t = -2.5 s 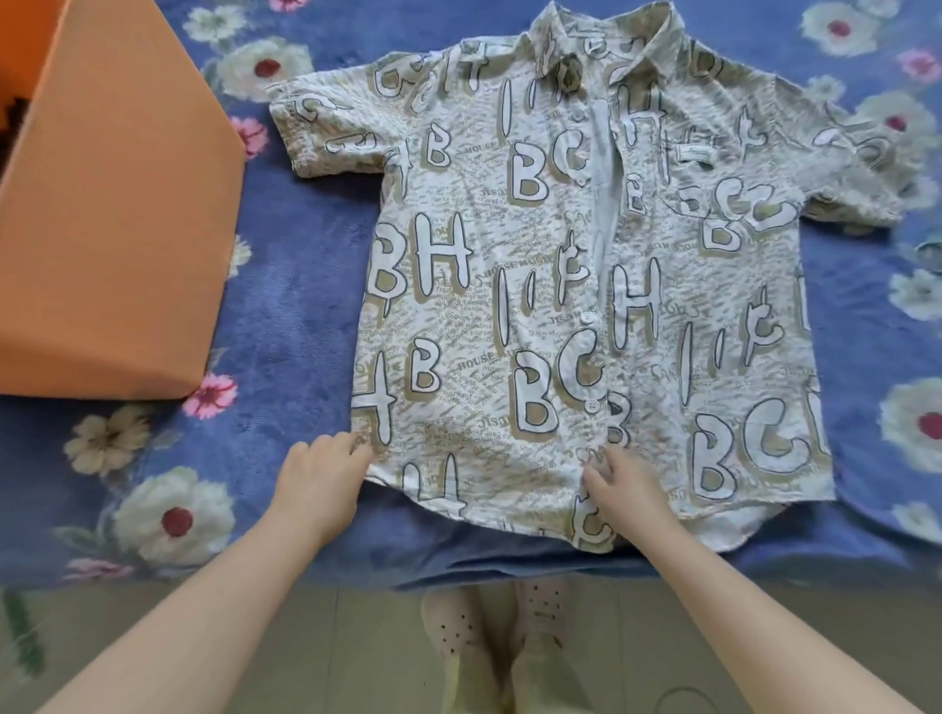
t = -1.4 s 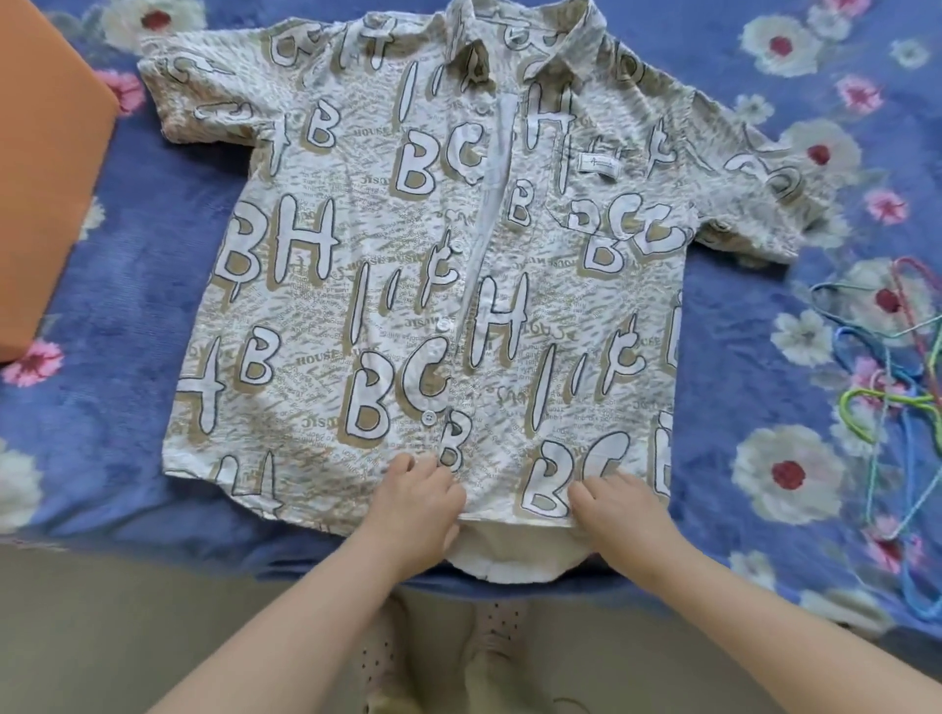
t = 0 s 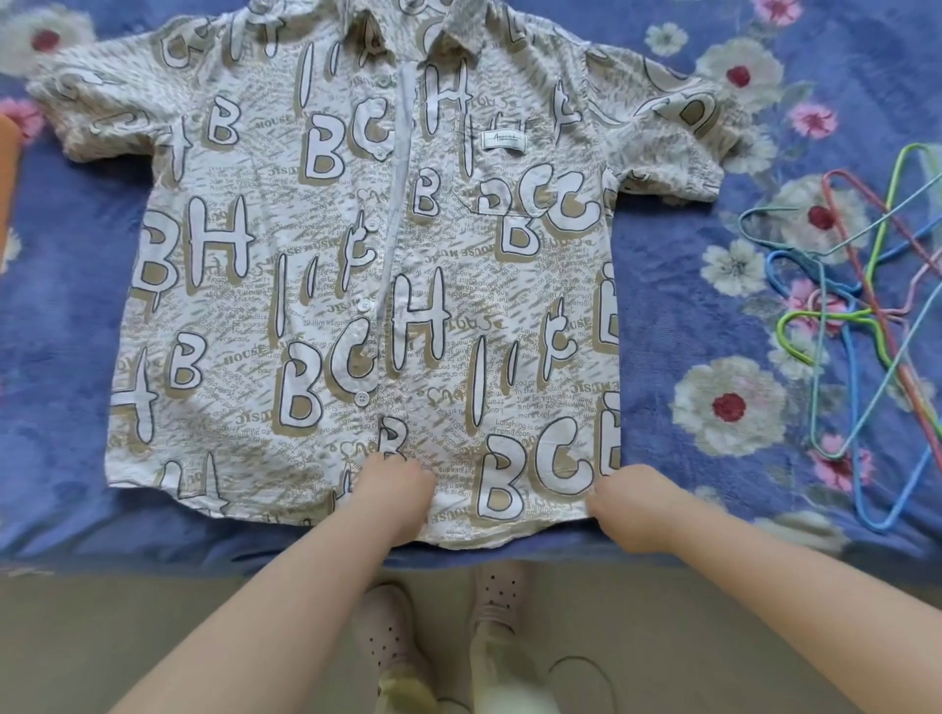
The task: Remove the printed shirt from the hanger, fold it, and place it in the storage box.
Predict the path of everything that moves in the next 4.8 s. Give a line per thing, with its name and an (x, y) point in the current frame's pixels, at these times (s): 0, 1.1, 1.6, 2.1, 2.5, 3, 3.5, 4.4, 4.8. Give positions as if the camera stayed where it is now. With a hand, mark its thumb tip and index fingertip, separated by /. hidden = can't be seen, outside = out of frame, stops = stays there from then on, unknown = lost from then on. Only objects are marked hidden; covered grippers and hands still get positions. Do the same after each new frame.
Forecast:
beige letter-print shirt: (375, 280) (381, 234) (370, 214) (368, 222) (377, 272) (385, 218) (394, 196) (387, 202) (394, 190)
left hand: (415, 490)/(419, 477) (401, 189)/(391, 207) (403, 172)/(377, 172) (401, 183)/(391, 177) (519, 165)/(516, 130) (540, 166)/(524, 131) (538, 169)/(524, 142) (425, 100)/(421, 117) (512, 52)/(492, 49)
right hand: (615, 500)/(623, 517) (455, 78)/(446, 83) (426, 33)/(438, 57) (498, 72)/(499, 69) (696, 117)/(704, 106) (715, 94)/(724, 93) (700, 94)/(709, 93) (577, 198)/(556, 198) (568, 191)/(555, 184)

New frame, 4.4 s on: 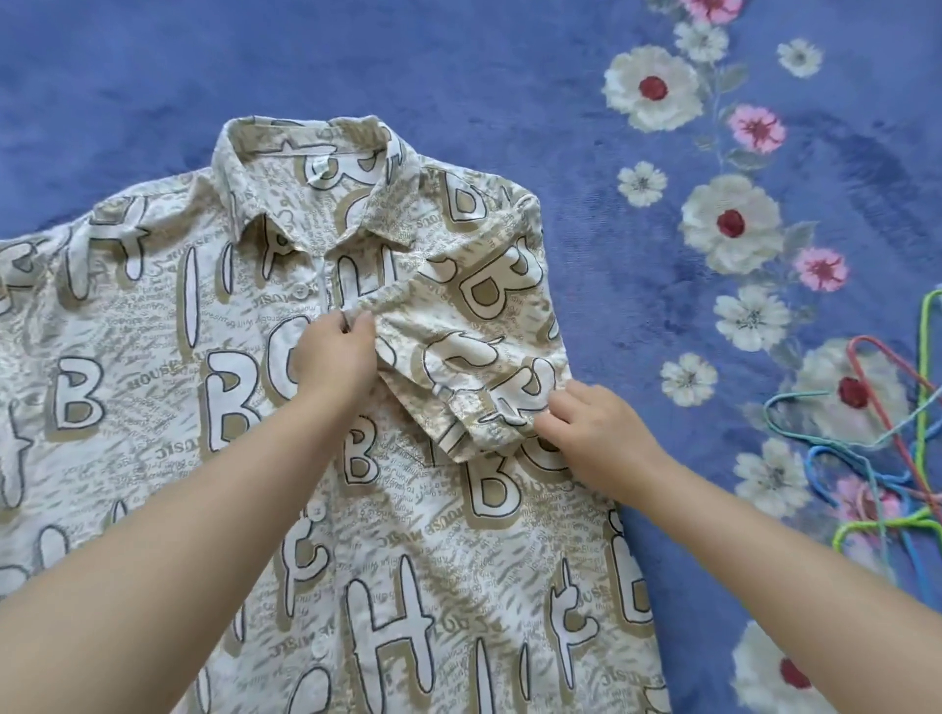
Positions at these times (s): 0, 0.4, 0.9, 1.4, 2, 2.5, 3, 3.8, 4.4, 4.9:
beige letter-print shirt: (331, 486) (339, 472) (379, 450) (354, 452) (331, 471) (327, 469) (332, 467) (321, 528) (229, 502) (213, 524)
left hand: (360, 312)/(358, 342) (468, 254)/(438, 237) (542, 201)/(537, 221) (493, 246)/(457, 235) (393, 336)/(398, 296) (350, 345)/(360, 351) (384, 349)/(386, 335) (7, 470)/outside outside (71, 528)/(131, 437)
right hand: (576, 424)/(551, 431) (562, 410)/(545, 405) (561, 405)/(553, 425) (568, 347)/(560, 341) (467, 394)/(496, 361) (459, 459)/(455, 473) (487, 402)/(490, 385) (210, 475)/(220, 399) (108, 466)/(116, 404) (277, 370)/(247, 382)

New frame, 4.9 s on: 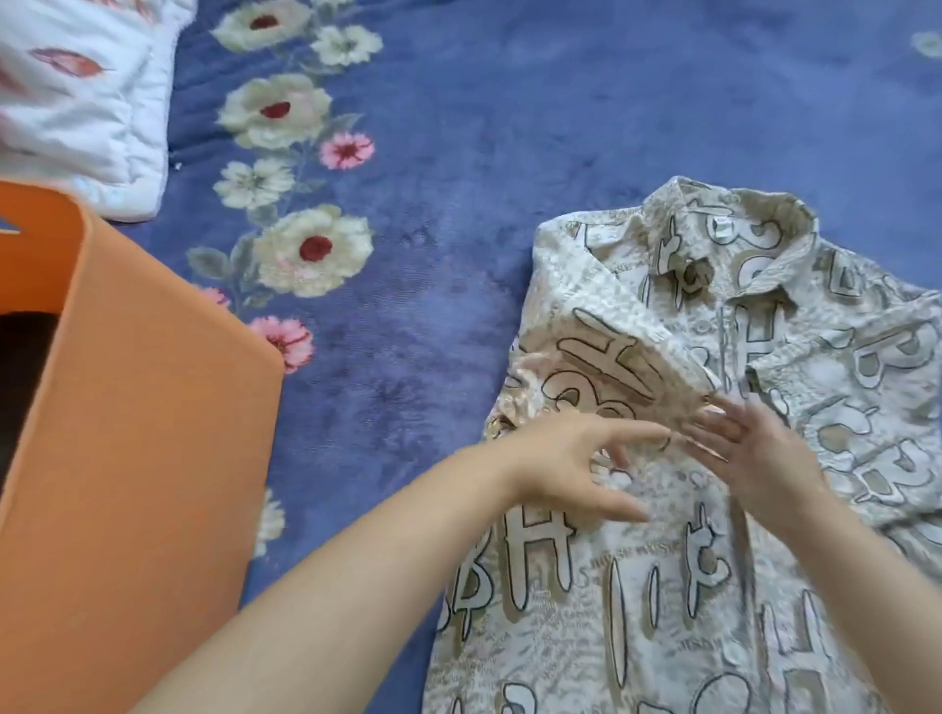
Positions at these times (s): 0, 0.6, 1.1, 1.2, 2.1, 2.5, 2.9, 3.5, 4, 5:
beige letter-print shirt: (714, 515) (717, 508) (704, 480) (701, 481) (699, 475) (714, 484) (720, 487) (721, 478) (713, 482) (730, 564)
left hand: (640, 488)/(653, 423) (506, 434)/(506, 410) (516, 416)/(499, 437) (511, 419)/(482, 428) (502, 408)/(485, 422) (609, 436)/(574, 422) (610, 468)/(609, 465) (565, 403)/(546, 376) (547, 416)/(499, 370) outside/(636, 624)
right hand: (735, 393)/(695, 397) (651, 349)/(657, 370) (573, 262)/(587, 237) (537, 236)/(561, 206) (640, 305)/(607, 277) (684, 371)/(641, 332) (705, 348)/(670, 326) (652, 359)/(622, 333) (525, 315)/(515, 264) (812, 691)/(778, 630)

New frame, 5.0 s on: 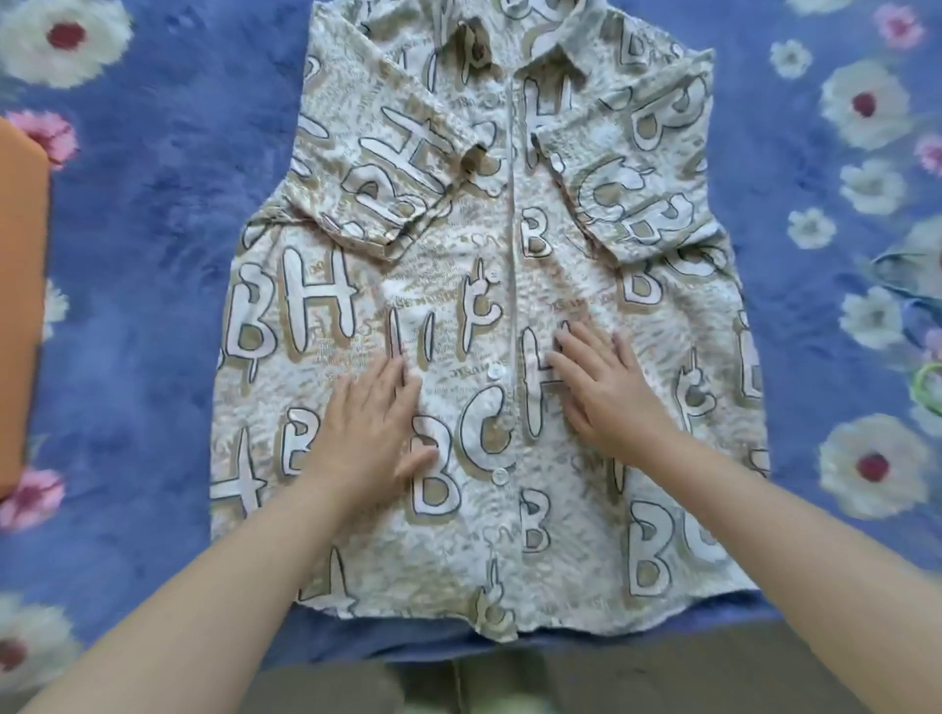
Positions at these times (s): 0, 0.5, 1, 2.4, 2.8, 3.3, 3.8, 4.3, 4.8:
beige letter-print shirt: (497, 302) (509, 319) (514, 331) (511, 142) (520, 112) (496, 170) (512, 158) (510, 117) (491, 158)
left hand: (449, 443)/(416, 362) (410, 675)/(427, 546) (395, 604)/(413, 569) (411, 73)/(400, 40) outside (525, 43)/(503, 10) (520, 56)/outside (497, 69)/(472, 15) (503, 178)/(472, 169)
right hand: (566, 396)/(556, 366) (598, 635)/(586, 545) (635, 553)/(610, 532) (697, 65)/(591, 33) outside (711, 67)/(711, 94) (778, 27)/(771, 44) (668, 77)/(696, 66) (759, 202)/(753, 214)

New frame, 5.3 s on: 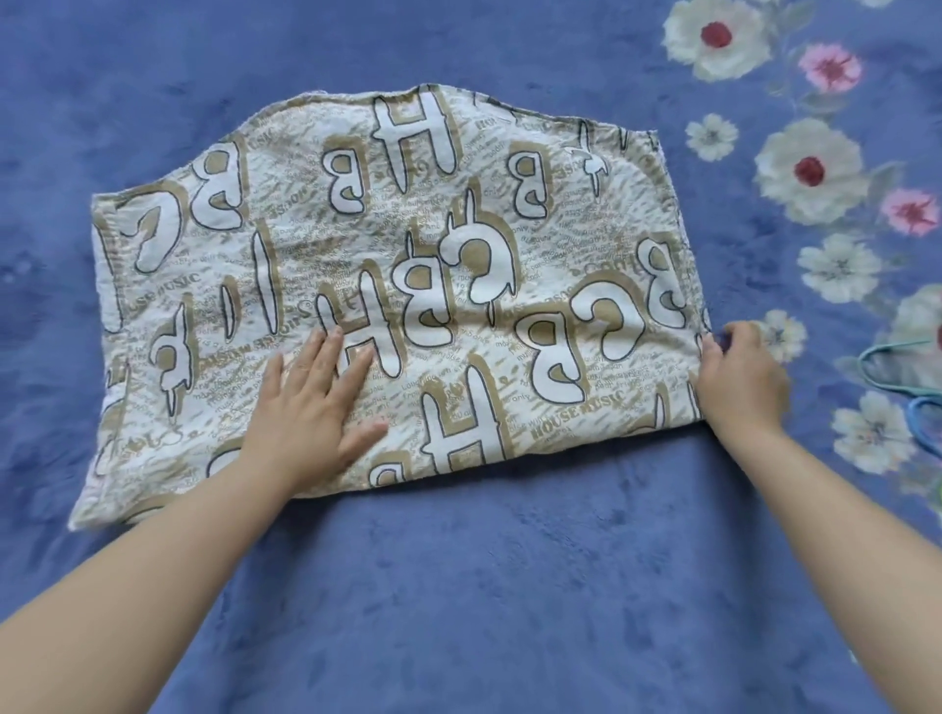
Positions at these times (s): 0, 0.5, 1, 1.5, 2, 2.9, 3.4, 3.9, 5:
beige letter-print shirt: (405, 302) (406, 304) (408, 301) (397, 306) (467, 307) (288, 291) (238, 322) (240, 343) (253, 332)
left hand: (383, 419)/(356, 336) (320, 432)/(275, 366) (252, 424)/(225, 375) (483, 251)/(501, 198) (546, 211)/(568, 135) (244, 91)/(272, 109) (21, 245)/(72, 285) (107, 325)/(139, 337) (178, 329)/(161, 337)
right hand: (714, 341)/(731, 333) (443, 377)/(446, 314) (490, 364)/(498, 304) (645, 331)/(683, 309) (672, 390)/(648, 368) (307, 431)/(279, 404) (109, 443)/(136, 447) (195, 389)/(201, 379) (367, 273)/(382, 279)

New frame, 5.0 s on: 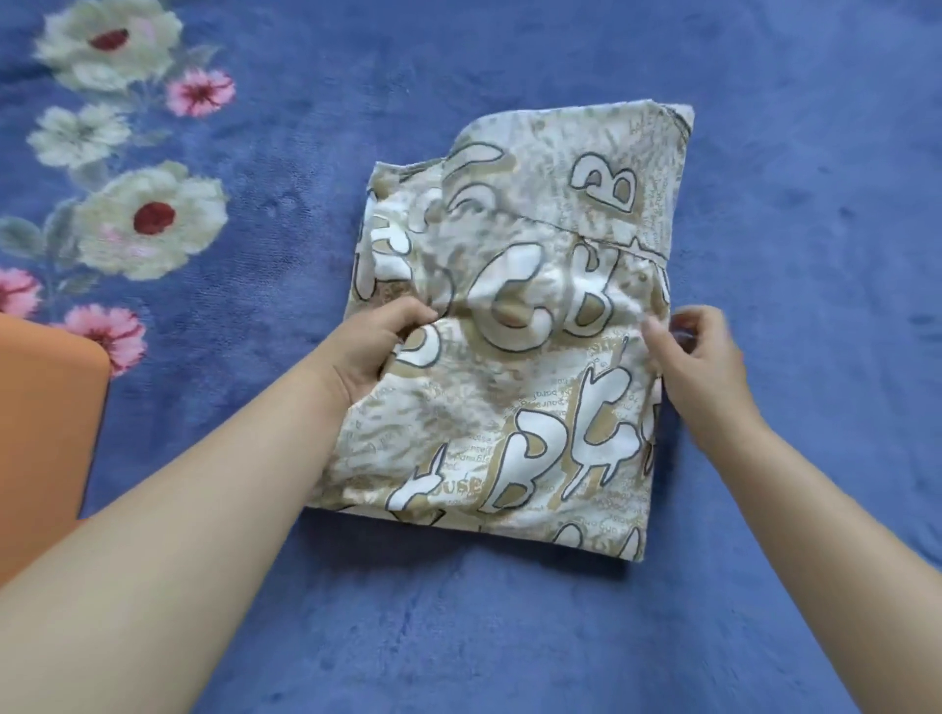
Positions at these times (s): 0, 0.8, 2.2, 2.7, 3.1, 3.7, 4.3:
beige letter-print shirt: (508, 339) (479, 345) (487, 340) (531, 393) (529, 375) (506, 382) (507, 383)
left hand: (440, 314)/(438, 320) (367, 182)/(377, 166) (380, 363)/(447, 352) (420, 462)/(416, 409) (420, 376)/(405, 341) (492, 373)/(466, 303) (441, 370)/(337, 323)
right hand: (640, 312)/(650, 322) (485, 259)/(497, 188) (608, 386)/(546, 376) (680, 472)/(630, 427) (670, 351)/(665, 386) (545, 351)/(552, 318) (599, 337)/(665, 308)

